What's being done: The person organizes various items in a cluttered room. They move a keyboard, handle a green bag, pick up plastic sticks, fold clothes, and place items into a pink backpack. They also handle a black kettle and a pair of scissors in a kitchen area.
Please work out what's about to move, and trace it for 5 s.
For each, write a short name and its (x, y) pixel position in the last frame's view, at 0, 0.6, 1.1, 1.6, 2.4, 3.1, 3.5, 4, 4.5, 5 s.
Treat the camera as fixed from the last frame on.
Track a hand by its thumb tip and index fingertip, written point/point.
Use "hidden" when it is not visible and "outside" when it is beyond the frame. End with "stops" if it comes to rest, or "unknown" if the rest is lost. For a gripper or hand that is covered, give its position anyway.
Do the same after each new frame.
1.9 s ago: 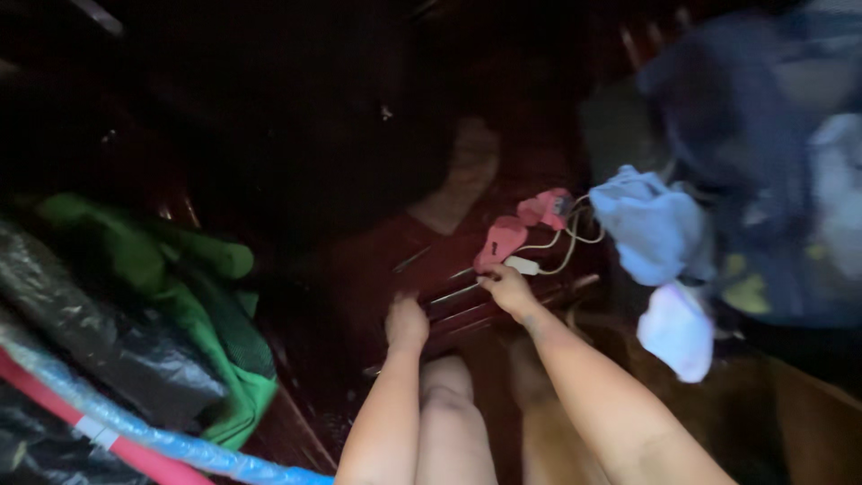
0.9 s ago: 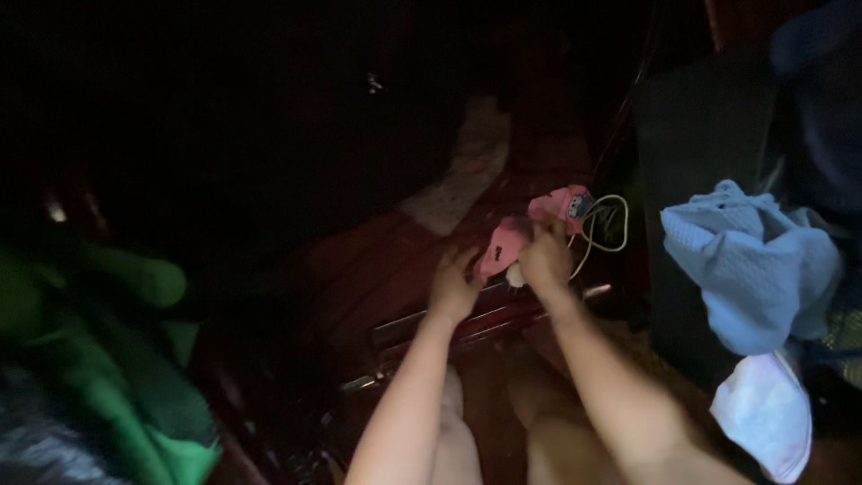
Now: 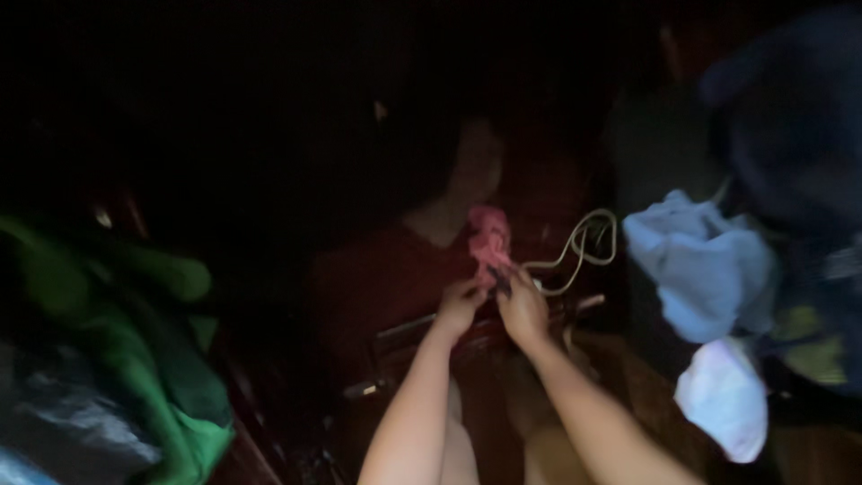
pink socks: (490, 245) (476, 263) (450, 353) (439, 343) outside outside hidden hidden hidden hidden
dark pen: (500, 279) (492, 269) (515, 323) (500, 314) outside outside hidden hidden hidden hidden
left hand: (485, 294)/(486, 285) (453, 292)/(455, 285) (437, 309)/(441, 293) (431, 322)/(414, 287) unknown
right hand: (500, 293)/(506, 266) (475, 290)/(472, 286) (490, 334)/(482, 324) (456, 339)/(464, 319) outside unknown

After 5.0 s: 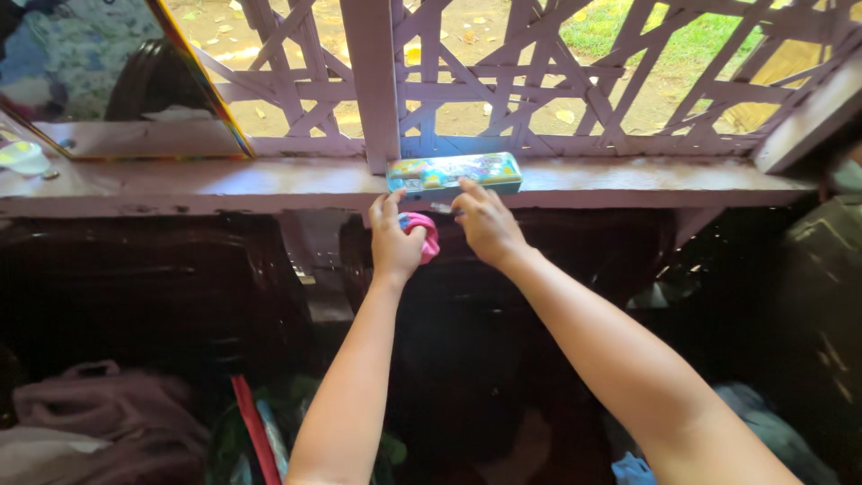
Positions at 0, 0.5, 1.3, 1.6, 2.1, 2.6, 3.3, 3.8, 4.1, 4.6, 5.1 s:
pink socks: (420, 236) (439, 223) (348, 301) (322, 329) (448, 398) outside outside outside outside outside outside
dark pen: (446, 209) (390, 197) (315, 181) (308, 182) hidden hidden hidden hidden hidden (393, 213) (393, 213)
teal patterned pencil case: (454, 175) (480, 163) stops
white charger with cable: outside outside outside outside outside outside outside (590, 455) (607, 484) outside (779, 417)
left hand: (418, 226)/(399, 191) (432, 211)/(420, 161) (340, 295)/(306, 265) (313, 322)/(278, 294) (451, 395)/(439, 375) outside outside outside/(512, 484) outside outside (825, 461)/(807, 447)
right hand: (460, 220)/(457, 207) (485, 175)/(483, 171) (352, 182)/(341, 178) (357, 183)/(345, 180) (458, 392)/(454, 378) outside outside (582, 472)/(585, 457) (604, 464)/(598, 437) (780, 444)/(793, 389) (805, 396)/(799, 371)

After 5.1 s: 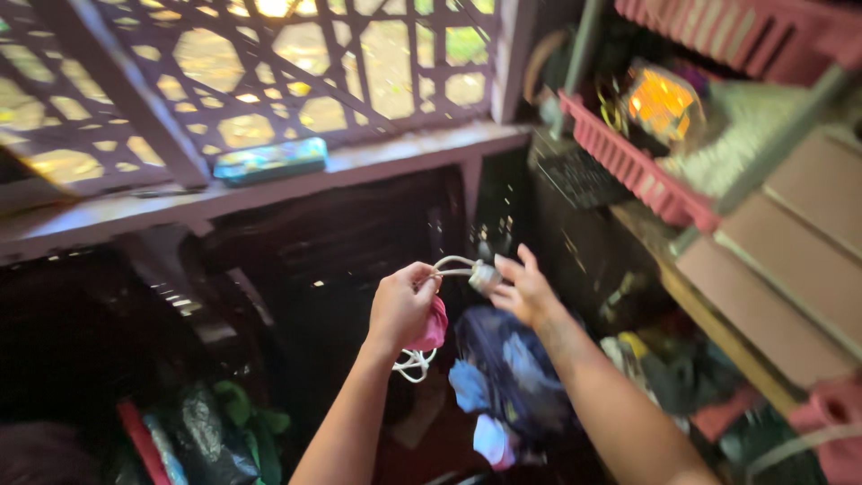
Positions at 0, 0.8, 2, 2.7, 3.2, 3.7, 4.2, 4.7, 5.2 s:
pink socks: (430, 325) (315, 357) (305, 373) (285, 343) (254, 398) (342, 357) (327, 395) (297, 424) (303, 474)
white charger with cable: (453, 269) (337, 280) (333, 315) (341, 332) (332, 301) (342, 297) (354, 337) (349, 358) (344, 329)
left hand: (439, 278)/(440, 275) (318, 316)/(315, 317) (334, 335)/(321, 294) (268, 308)/(274, 307) (246, 363)/(251, 357) (348, 320)/(319, 285) (343, 350)/(333, 309) (342, 377)/(348, 379) (343, 435)/(347, 441)
right hand: (500, 258)/(517, 248) (380, 256)/(378, 269) (359, 304)/(367, 319) (406, 346)/(415, 353) (436, 253)/(440, 269) (355, 282)/(371, 296) (383, 299)/(395, 314) (402, 333)/(411, 353) (404, 269)/(419, 290)

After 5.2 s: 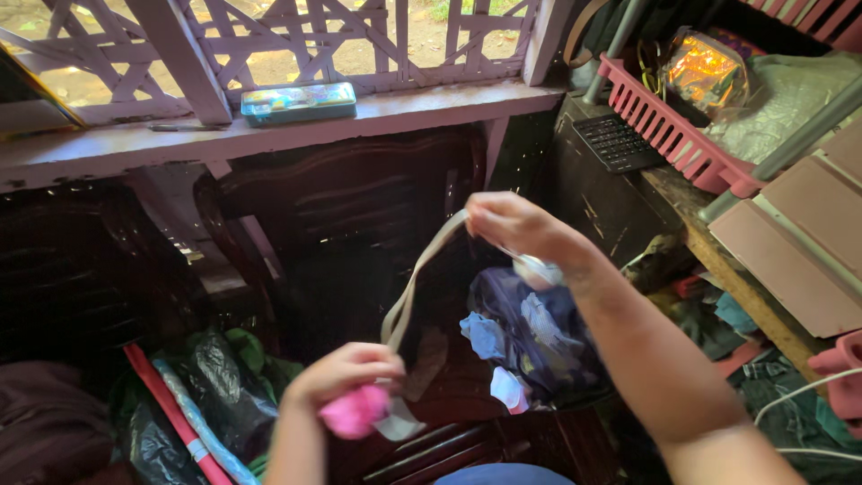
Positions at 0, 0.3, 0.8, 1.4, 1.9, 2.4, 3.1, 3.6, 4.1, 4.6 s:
pink socks: (354, 410) (449, 355) (408, 350) (482, 297) (426, 231) (443, 310) (424, 263) (465, 262) (557, 247) (522, 230)
white charger with cable: (424, 263) (375, 303) (456, 295) (509, 229) (481, 200) (500, 250) (460, 291) (520, 193) (592, 212) (623, 186)
left hand: (393, 375)/(395, 381) (473, 312)/(475, 307) (431, 310)/(425, 274) (492, 242)/(495, 245) (425, 172)/(428, 174) (471, 271)/(472, 274) (425, 219)/(427, 216) (483, 219)/(487, 219) (561, 196)/(566, 196) (529, 191)/(524, 177)
right hand: (466, 213)/(477, 236) (436, 247)/(444, 275) (499, 215)/(504, 242) (527, 231)/(514, 232) (527, 295)/(530, 304) (500, 220)/(493, 223) (463, 300)/(461, 312) (552, 230)/(547, 213) (568, 220)/(550, 200) (666, 128)/(650, 144)

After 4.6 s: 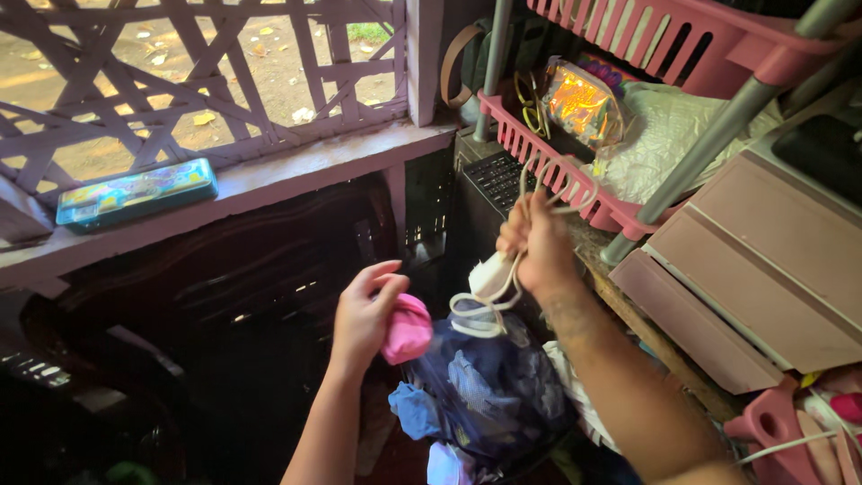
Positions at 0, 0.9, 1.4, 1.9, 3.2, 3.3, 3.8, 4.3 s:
pink socks: (405, 329) (536, 179) (569, 182) (529, 191) (486, 372) stops
white charger with cable: (501, 269) (583, 134) (614, 138) (604, 140) stops
left hand: (405, 282)/(400, 262) (536, 130)/(531, 123) (589, 132)/(582, 110) (538, 133)/(526, 132) (367, 415)/(357, 399) (310, 447)/(300, 434) outside outside
right hand: (540, 189)/(527, 208) (628, 129)/(609, 125) (633, 132)/(630, 128) (579, 196)/(596, 175) (424, 387)/(423, 364) (375, 410)/(369, 388) outside outside

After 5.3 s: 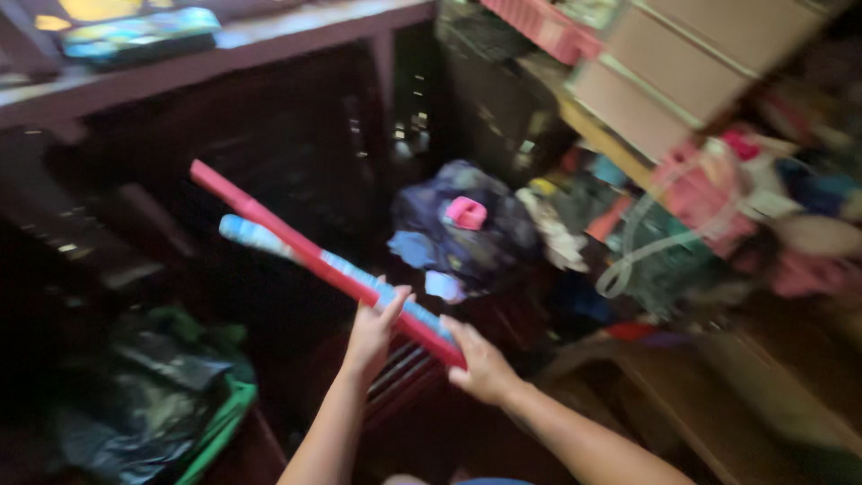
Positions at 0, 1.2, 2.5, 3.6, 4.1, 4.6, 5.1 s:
red and blue paper rolls: (330, 267) (472, 185) (499, 170) stops
green backpack: (202, 397) (202, 397) (202, 397) (202, 397) (185, 410) (195, 415) (252, 306)
black plastic bag: (141, 411) (141, 411) (141, 411) (121, 404) (153, 395) (167, 392) (273, 325)
left hand: (399, 297)/(382, 278) (467, 180)/(439, 165) (236, 356)/(216, 354) (136, 444)/(135, 449) (123, 431)/(78, 456) (116, 429)/(130, 432) (249, 376)/(232, 366)
right hand: (450, 370)/(444, 317) (510, 232)/(517, 198) (302, 300)/(292, 284) (172, 393)/(163, 392) (188, 360)/(214, 323) (207, 363)/(215, 343) (314, 308)/(313, 286)

